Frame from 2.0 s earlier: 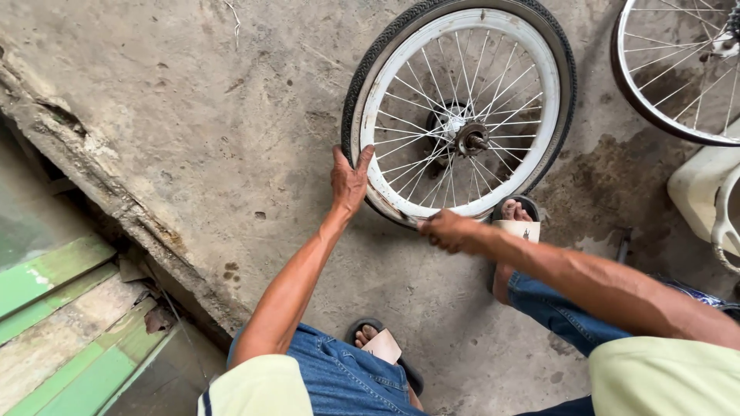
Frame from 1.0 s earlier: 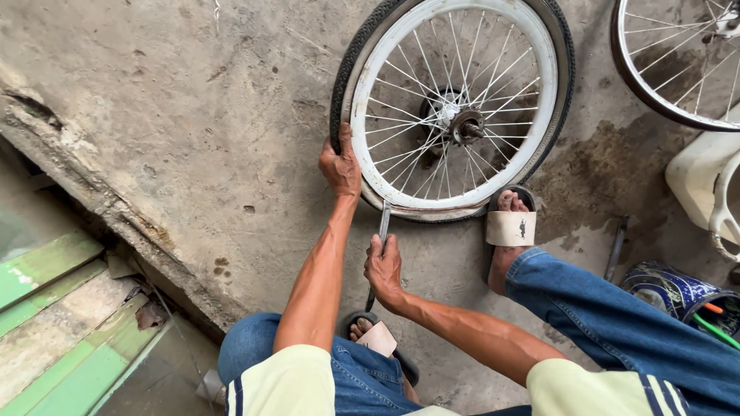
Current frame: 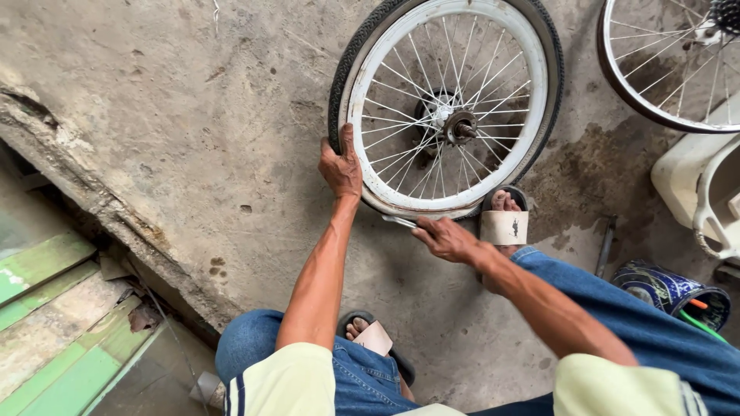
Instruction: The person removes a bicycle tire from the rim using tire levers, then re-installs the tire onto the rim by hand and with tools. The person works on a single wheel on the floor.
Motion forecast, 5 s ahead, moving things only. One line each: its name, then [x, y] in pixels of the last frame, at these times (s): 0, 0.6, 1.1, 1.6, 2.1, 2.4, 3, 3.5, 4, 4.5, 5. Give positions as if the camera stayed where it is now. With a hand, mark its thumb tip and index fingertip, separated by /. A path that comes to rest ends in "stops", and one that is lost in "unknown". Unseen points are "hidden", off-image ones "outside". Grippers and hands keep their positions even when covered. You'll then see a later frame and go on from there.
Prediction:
flat metal tire lever: [425, 230] [421, 270] [421, 270] [421, 270] [421, 270] [421, 270] [422, 279] [472, 199] [481, 193] [465, 183] [455, 212]
left hand: [348, 121]/[343, 141] [384, 223]/[390, 199] [388, 219]/[397, 205] [395, 226]/[397, 204] [390, 210]/[393, 193] [367, 197]/[337, 199] [378, 194]/[363, 201] [414, 226]/[405, 199] [415, 228]/[414, 204] [416, 226]/[411, 205] [380, 194]/[342, 188]
right hand: [415, 231]/[423, 233] [409, 231]/[419, 205] [413, 227]/[416, 214] [409, 225]/[415, 216] [414, 223]/[417, 215] [412, 253]/[419, 237] [416, 278]/[416, 270] [460, 191]/[463, 199] [454, 197]/[461, 195] [441, 192]/[439, 191] [443, 215]/[449, 217]

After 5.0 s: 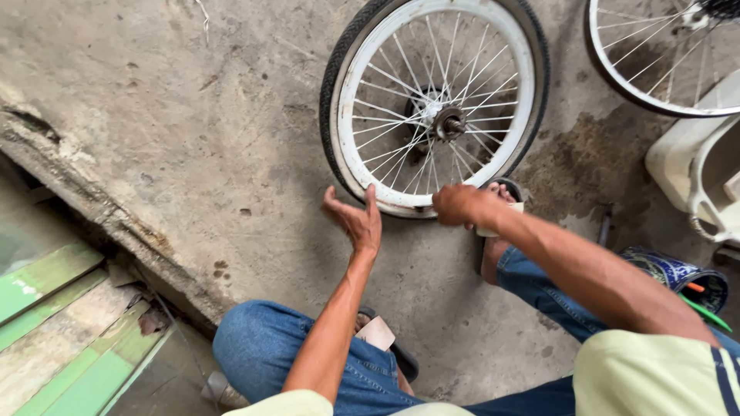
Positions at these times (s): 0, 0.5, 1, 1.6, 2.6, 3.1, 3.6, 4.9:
flat metal tire lever: [451, 206] [451, 203] [441, 216] [423, 239] [424, 239] [417, 251] [423, 256] [424, 254]
left hand: [377, 191]/[340, 187] [384, 191]/[364, 172] [383, 203]/[378, 191] [382, 205]/[380, 194] [383, 202]/[376, 183] [376, 180]/[368, 163] [416, 207]/[408, 192] [422, 225]/[413, 211]
right hand: [440, 209]/[446, 210] [446, 200]/[456, 209] [425, 215]/[432, 217] [411, 232]/[417, 238] [414, 235]/[418, 228] [417, 253]/[419, 240] [431, 208]/[435, 184] [431, 261]/[431, 254]

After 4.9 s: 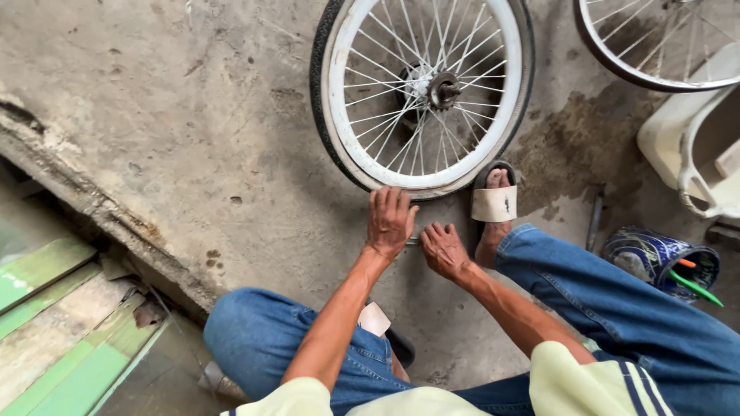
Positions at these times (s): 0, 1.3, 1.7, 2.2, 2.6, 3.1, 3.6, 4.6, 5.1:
flat metal tire lever: [419, 240] [472, 166] [462, 158] [457, 200] [448, 228] [426, 230] [459, 213] [585, 228] hidden
left hand: [416, 210]/[407, 197] [416, 207]/[414, 186] [414, 207]/[413, 186] [413, 206]/[414, 191] [410, 207]/[414, 198] [408, 221]/[409, 199] [408, 222]/[410, 193] [392, 196]/[373, 189] [399, 192]/[387, 177]
right hand: [426, 248]/[426, 240] [468, 170]/[467, 165] [456, 162]/[467, 162] [461, 207]/[447, 194] [447, 237]/[447, 220] [419, 237]/[430, 232] [451, 215]/[468, 218] [588, 233]/[590, 236] [447, 194]/[440, 167]

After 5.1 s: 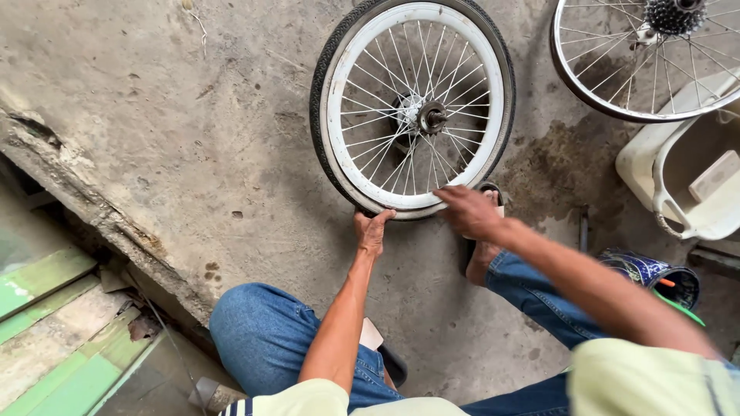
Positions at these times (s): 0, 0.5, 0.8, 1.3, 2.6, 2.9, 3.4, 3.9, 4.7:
white-rimmed bicycle wheel with black tire: [413, 105] [413, 106] [414, 99] [424, 81] [447, 153] [424, 144] [421, 135] [390, 115] [371, 134]
left hand: [393, 211]/[382, 197] [391, 197]/[381, 185] [386, 171]/[370, 163] [398, 126]/[377, 111] [458, 149]/[413, 123] [424, 138]/[380, 123] [416, 130]/[375, 112] [367, 106]/[331, 76] [451, 126]/[401, 86]
right hand: [439, 214]/[432, 188] [409, 219]/[408, 192] [407, 213]/[405, 183] [422, 197]/[426, 149] [700, 94]/[626, 91] [624, 66]/[551, 59] [594, 87]/[539, 80] [505, 105]/[500, 75] [489, 124]/[480, 94]

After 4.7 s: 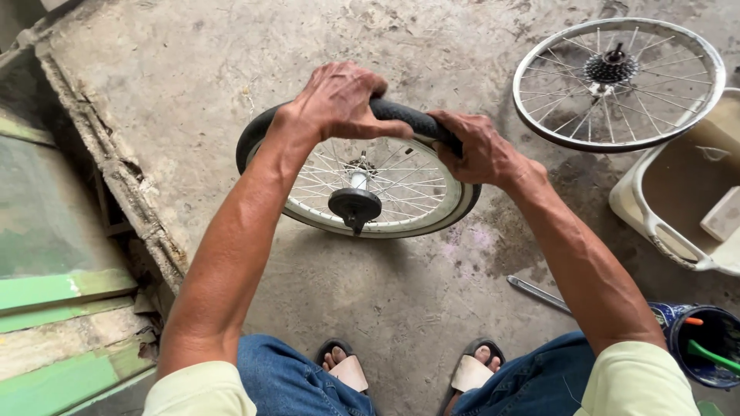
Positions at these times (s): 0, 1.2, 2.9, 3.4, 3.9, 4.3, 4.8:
white-rimmed bicycle wheel with black tire: [360, 171] [344, 181] [341, 164] [363, 169] [405, 163] [378, 171] [449, 178]
left hand: [401, 137]/[363, 114] [370, 163]/[369, 146] [329, 144]/[307, 119] [300, 184]/[286, 154] [338, 175]/[321, 153] [384, 148]/[368, 126] [408, 209]/[411, 163]
right hand: [440, 143]/[423, 115] [402, 76]/[400, 44] [432, 64]/[431, 35] [435, 138]/[437, 117] [497, 131]/[512, 115] [475, 159]/[479, 115] [543, 136]/[538, 150]

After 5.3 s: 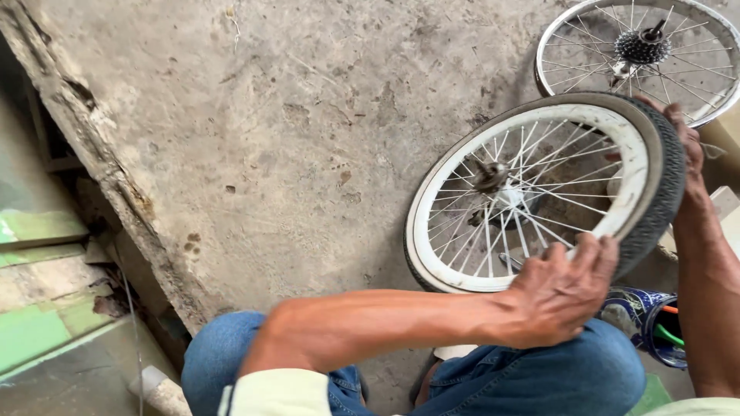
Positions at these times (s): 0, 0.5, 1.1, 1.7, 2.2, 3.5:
white-rimmed bicycle wheel with black tire: [540, 194] [547, 201] [489, 114] [468, 106] [474, 106] [554, 146]
left hand: [578, 280]/[601, 233] [597, 311]/[627, 239] [469, 116]/[444, 89] [414, 107]/[395, 86] [402, 101]/[395, 88] [486, 178]/[489, 152]
right hand: [686, 105]/[640, 104] [689, 120]/[646, 119] [661, 59]/[602, 78] [625, 62]/[578, 83] [624, 82]/[614, 58] [562, 217]/[563, 202]

